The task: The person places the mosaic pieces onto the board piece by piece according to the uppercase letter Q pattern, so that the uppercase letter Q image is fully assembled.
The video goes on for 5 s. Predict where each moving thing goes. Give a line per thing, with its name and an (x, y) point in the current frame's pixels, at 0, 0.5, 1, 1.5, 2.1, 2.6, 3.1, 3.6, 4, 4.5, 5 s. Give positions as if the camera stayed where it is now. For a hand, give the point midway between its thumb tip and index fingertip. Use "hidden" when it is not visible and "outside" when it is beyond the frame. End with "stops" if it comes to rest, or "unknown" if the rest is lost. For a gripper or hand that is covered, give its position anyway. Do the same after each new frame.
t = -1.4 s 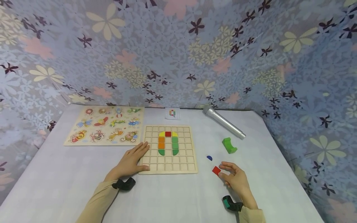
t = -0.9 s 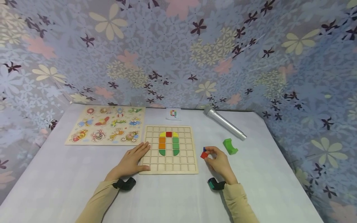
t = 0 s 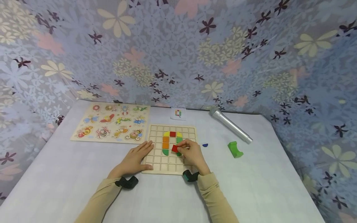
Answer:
blue semicircle mosaic tile: (205, 145) (205, 145) (205, 145) (205, 145) (205, 145) (207, 147) (211, 144) (211, 145) (212, 145) (202, 151) (188, 166)
right hand: (182, 148) (180, 151) (183, 149) (214, 143) (211, 142) (205, 142) (208, 142) (208, 141) (208, 140) (198, 148) (185, 157)

